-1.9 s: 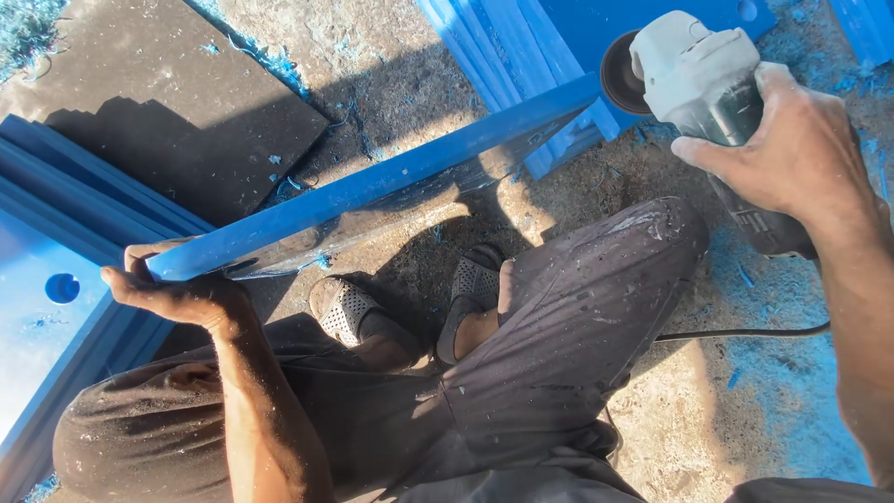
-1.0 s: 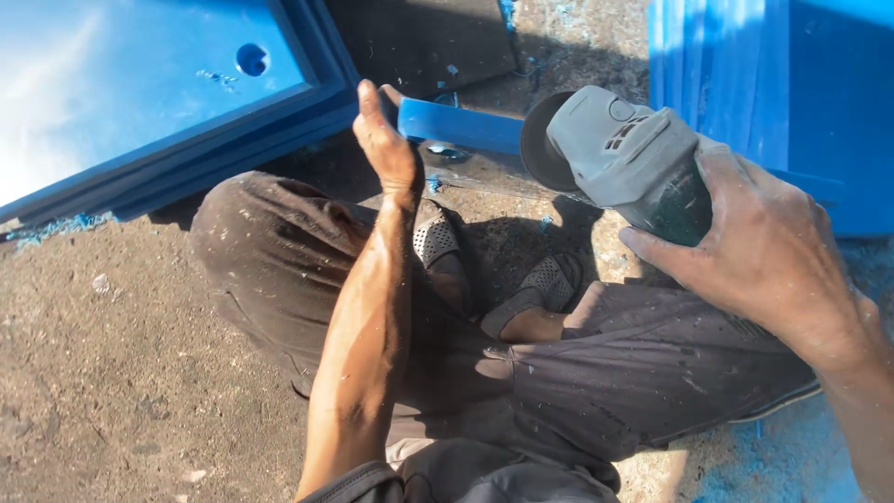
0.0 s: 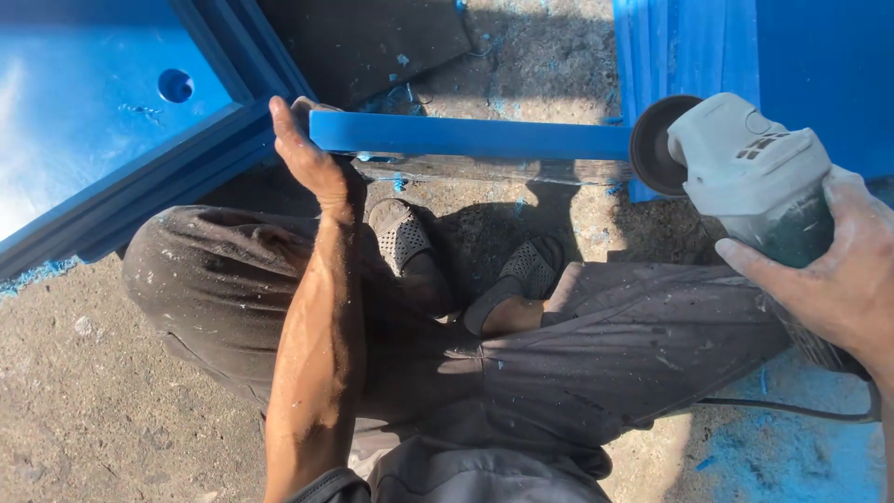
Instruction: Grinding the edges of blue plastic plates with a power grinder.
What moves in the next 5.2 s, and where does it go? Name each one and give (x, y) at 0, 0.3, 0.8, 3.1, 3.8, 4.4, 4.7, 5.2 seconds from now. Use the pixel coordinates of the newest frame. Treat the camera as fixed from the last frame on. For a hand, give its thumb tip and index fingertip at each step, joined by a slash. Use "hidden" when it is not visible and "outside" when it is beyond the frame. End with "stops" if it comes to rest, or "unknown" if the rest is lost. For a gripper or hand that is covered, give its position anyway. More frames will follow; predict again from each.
grey and green angle grinder: (768, 203) (796, 226) (407, 150) outside outside outside outside (637, 80)
blue plastic plate with corner holes: (510, 148) (501, 145) (508, 164) hidden (611, 153) (623, 155) (619, 156) (568, 151)
right hand: (724, 251)/(777, 180) (750, 265)/(804, 223) (444, 224)/(460, 100) outside outside outside (827, 346)/outside (606, 175)/(705, 40)

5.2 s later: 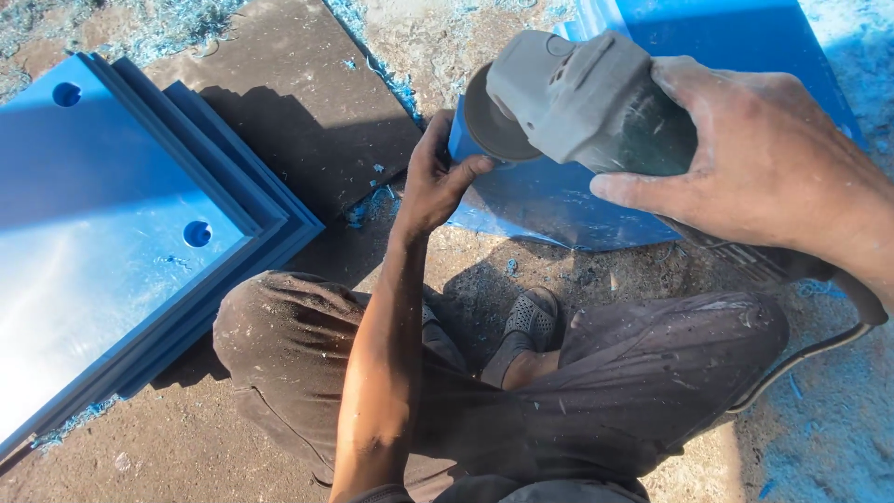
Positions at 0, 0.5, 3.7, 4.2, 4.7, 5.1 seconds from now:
grey and green angle grinder: (615, 126) (801, 179) hidden (854, 404) (868, 424) outside
blue plastic plate with corner holes: (573, 189) (614, 184) (535, 154) (531, 150) (516, 156) (525, 141)
left hand: (493, 164)/(478, 120) (492, 164)/(477, 120) (502, 110)/(487, 78) (478, 260)/(461, 227) (477, 255)/(486, 219) (481, 233)/(473, 224)
right hand: (612, 197)/(656, 89) (760, 244)/(793, 165) unknown

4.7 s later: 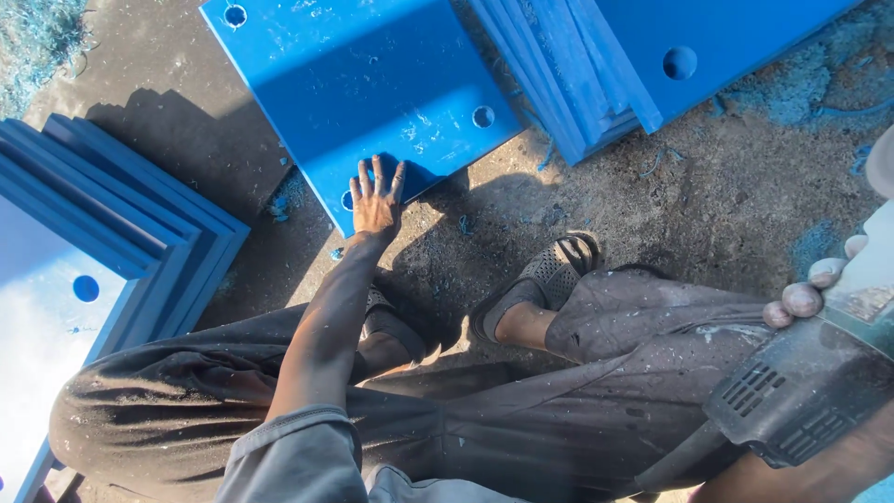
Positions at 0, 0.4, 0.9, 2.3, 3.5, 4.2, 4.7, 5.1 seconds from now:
grey and green angle grinder: (831, 349) (868, 348) outside outside (875, 397) (859, 366) (838, 326) (805, 299)
blue plastic plate with corner holes: (363, 91) (366, 65) (341, 78) stops
blue plastic plate with corner holes: (712, 35) (712, 35) (712, 35) (689, 64) (465, 259) (467, 258) (359, 248) (403, 324)
left hand: (406, 203)/(401, 162) (401, 179)/(392, 170) (688, 118)/(679, 132) (597, 115)/(557, 92) (320, 227)/(272, 147) (342, 277)/(308, 230) (292, 301)/(262, 264) (291, 309)/(278, 271)
right hand: outside/(858, 278) outside/(876, 277) outside/(881, 305) outside outside/(884, 347) outside outside (870, 271)/(814, 262)

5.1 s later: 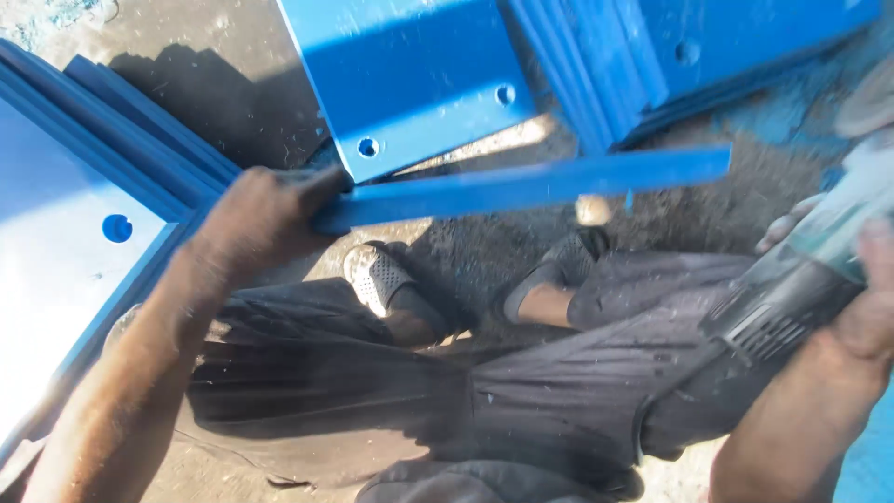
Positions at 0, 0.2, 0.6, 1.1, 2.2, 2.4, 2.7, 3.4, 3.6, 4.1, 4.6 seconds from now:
grey and green angle grinder: (817, 251) (825, 171) (755, 117) (472, 122) (358, 129) (298, 129) (581, 121) (542, 142) (807, 132) (770, 132) (892, 130)
blue plastic plate with corner holes: (517, 189) (510, 157) (455, 124) (397, 135) (383, 151) (403, 138) (432, 132) (423, 129) (442, 138) (428, 134) (456, 141)
left hand: (340, 228)/(332, 186) (345, 207)/(306, 167) (286, 165)/(258, 120) (273, 178)/(260, 143) (282, 189)/(265, 151) (283, 184)/(264, 152) (282, 172)/(250, 130) (273, 184)/(258, 148) (277, 188)/(259, 138) (282, 176)/(259, 134) (290, 177)/(266, 147)
right hand: (878, 222)/(826, 220) (822, 189)/(794, 178) (711, 179)/(800, 106) (475, 189)/(501, 72) (380, 198)/(375, 81) (346, 195)/(338, 78) (577, 205)/(602, 112) (553, 216)/(570, 89) (743, 205)/(787, 133) (733, 195)/(825, 118) (822, 191)/outside

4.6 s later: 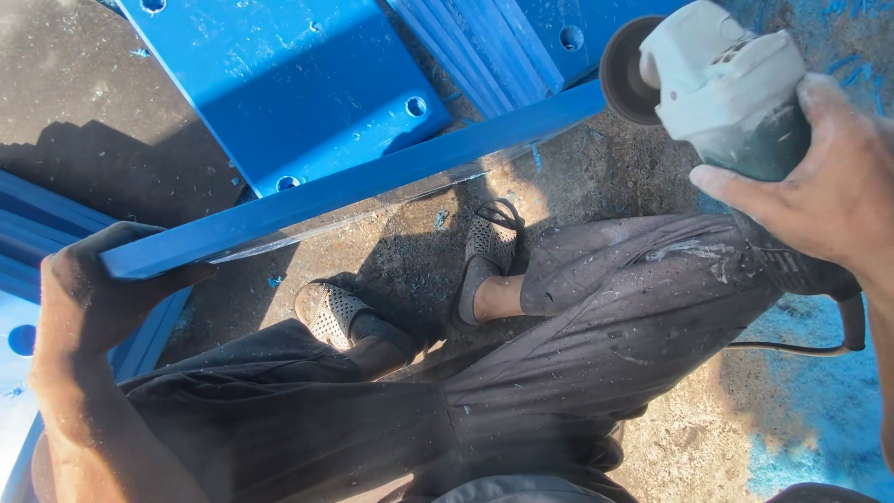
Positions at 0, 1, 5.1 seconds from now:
grey and green angle grinder: (743, 119) (726, 124) outside
blue plastic plate with corner holes: (370, 189) (357, 187) (401, 245)
left hand: (199, 271)/(163, 247) (194, 265)/(156, 244) (619, 168)/(611, 126)
right hand: (703, 180)/(763, 105) (693, 180)/(767, 101) (876, 113)/outside

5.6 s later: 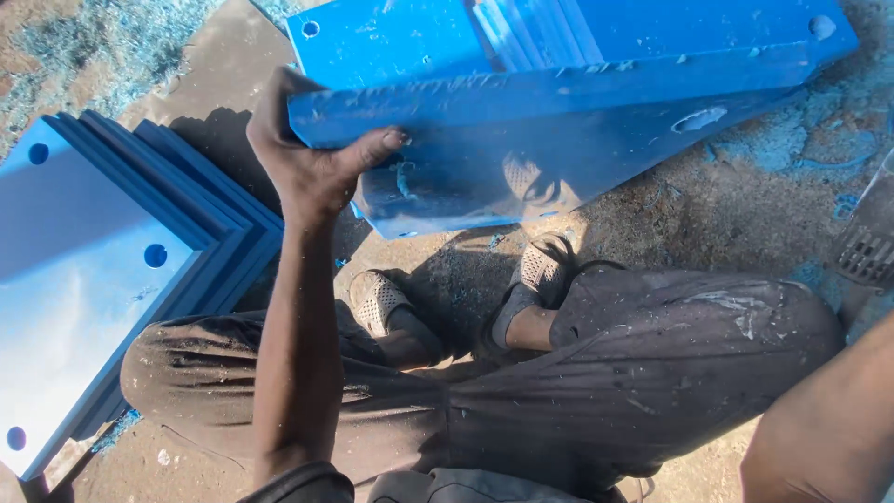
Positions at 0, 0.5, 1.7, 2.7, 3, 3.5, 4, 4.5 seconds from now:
grey and green angle grinder: (853, 88) (775, 68) (402, 109) (440, 107) (404, 124) (539, 129) (561, 127) (521, 130)
blue plastic plate with corner holes: (545, 140) (444, 161) (429, 177) (426, 177) (424, 186) (437, 177) (433, 177) (430, 180)
left hand: (389, 144)/(334, 104) (349, 194)/(332, 162) (356, 199)/(338, 146) (357, 200)/(342, 166) (350, 200)/(334, 155) (356, 199)/(338, 174) (349, 196)/(332, 178) (348, 199)/(332, 186)

